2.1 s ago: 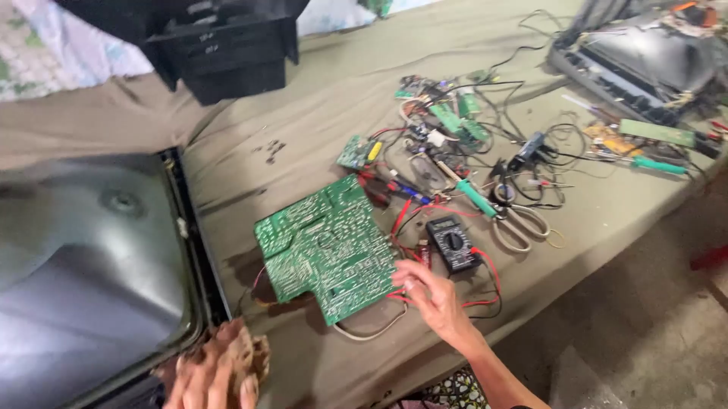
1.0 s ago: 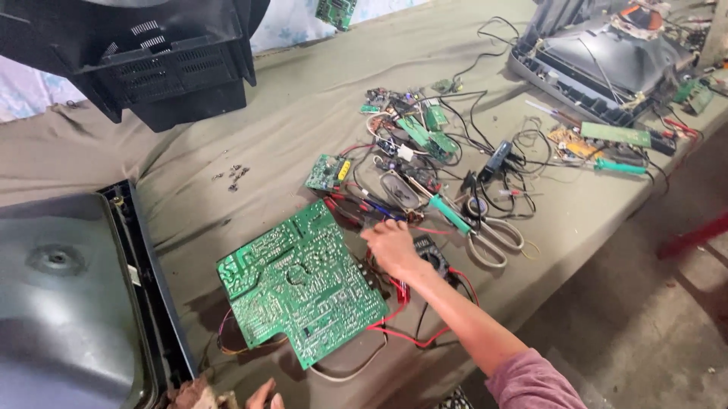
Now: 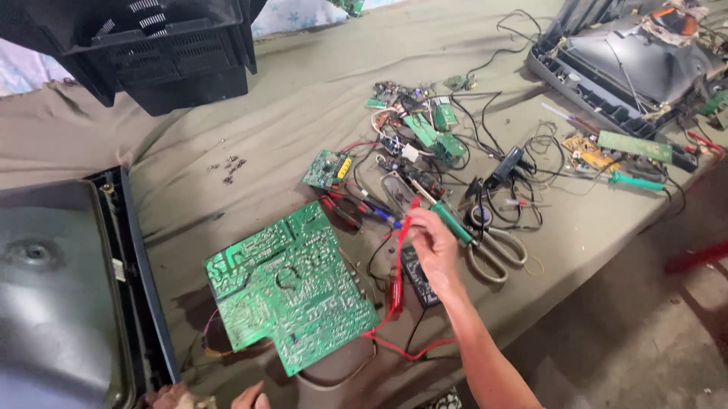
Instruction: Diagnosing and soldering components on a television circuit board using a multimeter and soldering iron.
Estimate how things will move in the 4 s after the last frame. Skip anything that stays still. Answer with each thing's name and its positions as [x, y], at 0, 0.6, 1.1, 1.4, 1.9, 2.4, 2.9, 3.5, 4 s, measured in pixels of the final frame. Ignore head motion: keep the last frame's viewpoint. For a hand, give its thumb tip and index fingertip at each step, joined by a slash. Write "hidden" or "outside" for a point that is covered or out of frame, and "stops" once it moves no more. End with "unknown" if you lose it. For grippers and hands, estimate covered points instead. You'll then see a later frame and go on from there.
red multimeter probe: [406, 224] [491, 293] [422, 313] [340, 371] [391, 272] [363, 269] stops
left hand: [262, 391]/[264, 381] [255, 408]/[257, 396] outside/[257, 404] outside/[258, 404] [250, 391]/[241, 371] [262, 384]/[249, 362] [260, 389]/[251, 366] [202, 336]/[180, 326] [201, 298]/[189, 295]
right hand: [415, 235]/[407, 215] [493, 288]/[492, 277] [434, 310]/[422, 327] [350, 369]/[343, 367] [410, 275]/[383, 249] [387, 309]/[377, 291] [357, 268]/[352, 255] [328, 222]/[326, 220] [326, 222]/[330, 222]

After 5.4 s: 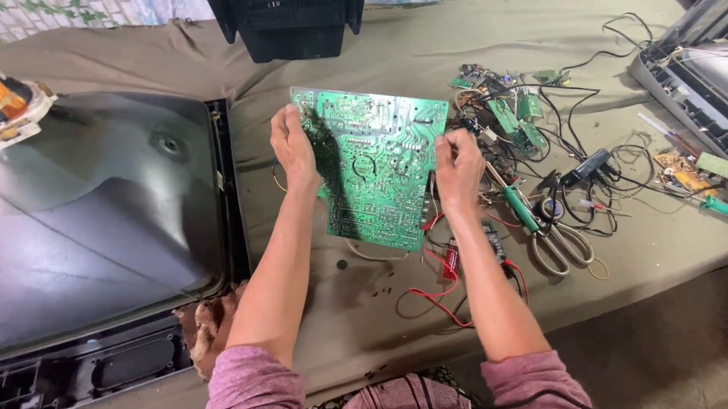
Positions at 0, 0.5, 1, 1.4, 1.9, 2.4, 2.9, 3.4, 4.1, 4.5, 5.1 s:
large television circuit board: [371, 165] [374, 178] [356, 193] [356, 201] [356, 212] [355, 215] [343, 218] [332, 217] [321, 215] [341, 208] [359, 189]
left hand: [289, 107]/[292, 109] [302, 113]/[319, 118] [288, 122]/[308, 124] [287, 127]/[311, 128] [321, 125]/[314, 127] [317, 130]/[308, 127] [312, 128]/[302, 128] [238, 193]/[254, 165] [266, 276]/[280, 259] [266, 248]/[271, 219] [286, 165]/[298, 150]
right hand: [445, 139]/[439, 148] [438, 172]/[432, 178] [405, 207]/[400, 215] [388, 235]/[390, 241] [375, 267]/[377, 259] [374, 297]/[370, 286] [326, 104]/[309, 85] [296, 121]/[290, 127] [311, 122]/[310, 124] [364, 108]/[368, 110] [414, 112]/[417, 111]

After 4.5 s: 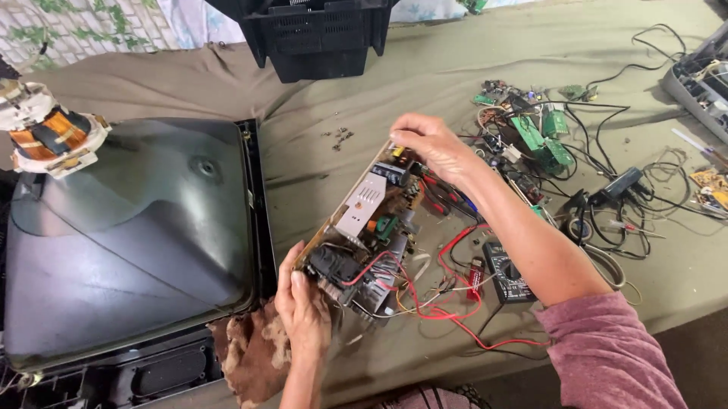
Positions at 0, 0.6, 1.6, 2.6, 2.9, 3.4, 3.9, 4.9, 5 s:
large television circuit board: [366, 233] [383, 211] [395, 213] [401, 203] [400, 202] [391, 207] [384, 204] [379, 206] [378, 206]
teal-handled soldering iron: [539, 214] [539, 214] [539, 214] [539, 214] [539, 214] [538, 222] [573, 222] [498, 168] [492, 164]
left hand: [296, 274]/[300, 245] [314, 190]/[325, 176] [392, 165]/[366, 155] [376, 179]/[375, 164] [374, 183]/[374, 167] [368, 178]/[367, 166] [366, 176]/[364, 162] [358, 165]/[355, 160] [355, 162]/[354, 157]
right hand: [390, 138]/[393, 139] [437, 137]/[439, 136] [437, 136]/[437, 137] [579, 282]/[588, 280] [578, 279]/[587, 275] [546, 244]/[559, 239] [606, 232]/[608, 225] [514, 188]/[512, 174] [507, 182]/[505, 172]

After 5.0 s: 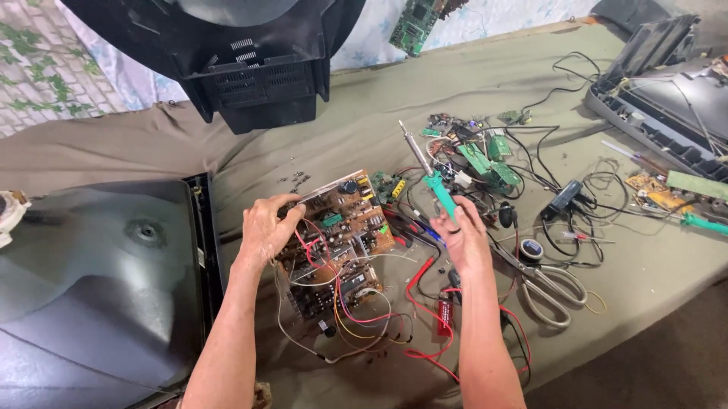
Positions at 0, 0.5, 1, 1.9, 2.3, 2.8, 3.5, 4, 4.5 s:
large television circuit board: [333, 248] [322, 255] [321, 275] [319, 285] [319, 285] [319, 285] [324, 278] stops
teal-handled soldering iron: [440, 192] [423, 204] [413, 217] [395, 222] [396, 222] [391, 218] [380, 212] [387, 215] [394, 230]
left hand: [304, 207]/[304, 201] [287, 207]/[291, 207] [282, 228]/[281, 234] [347, 223]/[345, 208] [375, 237]/[380, 225] [330, 249]/[323, 235] [249, 268]/[252, 268] [245, 265]/[255, 257] [252, 260]/[266, 249]
right hand: [456, 208]/[454, 199] [438, 223]/[439, 208] [432, 230]/[431, 218] [417, 219]/[413, 212] [445, 233]/[455, 217] [394, 215]/[390, 209] [382, 205]/[377, 206] [391, 205]/[383, 210] [402, 216]/[393, 222]

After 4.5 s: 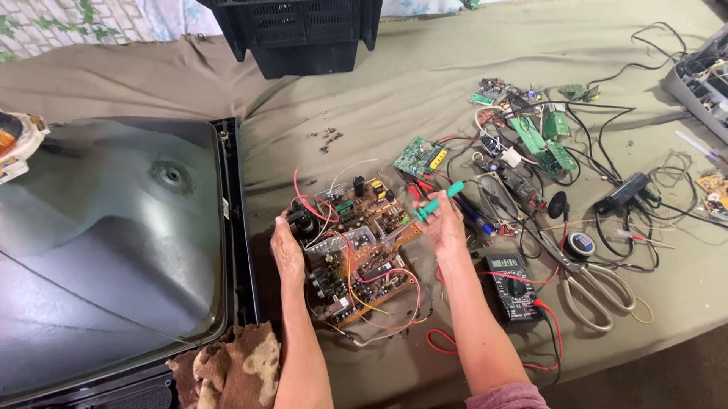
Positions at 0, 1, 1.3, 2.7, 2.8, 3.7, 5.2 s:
teal-handled soldering iron: [432, 206] [423, 183] [420, 187] [431, 179] [426, 177] [418, 191] [412, 189]
right hand: [443, 191]/[431, 196] [430, 173]/[420, 178] [428, 178]/[417, 184] [437, 170]/[429, 175] [431, 169]/[423, 176] [425, 183]/[415, 188] [418, 185]/[413, 184]

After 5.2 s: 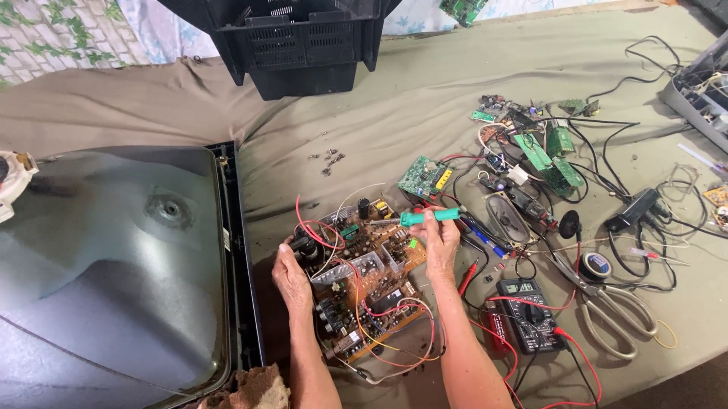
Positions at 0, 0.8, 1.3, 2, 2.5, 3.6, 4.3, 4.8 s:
teal-handled soldering iron: [422, 217] [426, 217] [423, 218] [423, 218] [434, 218] [429, 221] [406, 289] [457, 326]
left hand: [283, 250]/[293, 241] [284, 250]/[294, 240] [284, 251]/[294, 249] [281, 249]/[295, 254] [282, 249]/[296, 253] [274, 263]/[278, 256] [335, 332]/[338, 311] [391, 373]/[393, 347]
right hand: [429, 213]/[423, 211] [433, 212]/[426, 211] [431, 212]/[424, 212] [432, 214]/[424, 213] [444, 210]/[433, 214] [439, 215]/[429, 215] [414, 288]/[402, 282] [468, 334]/[456, 313]

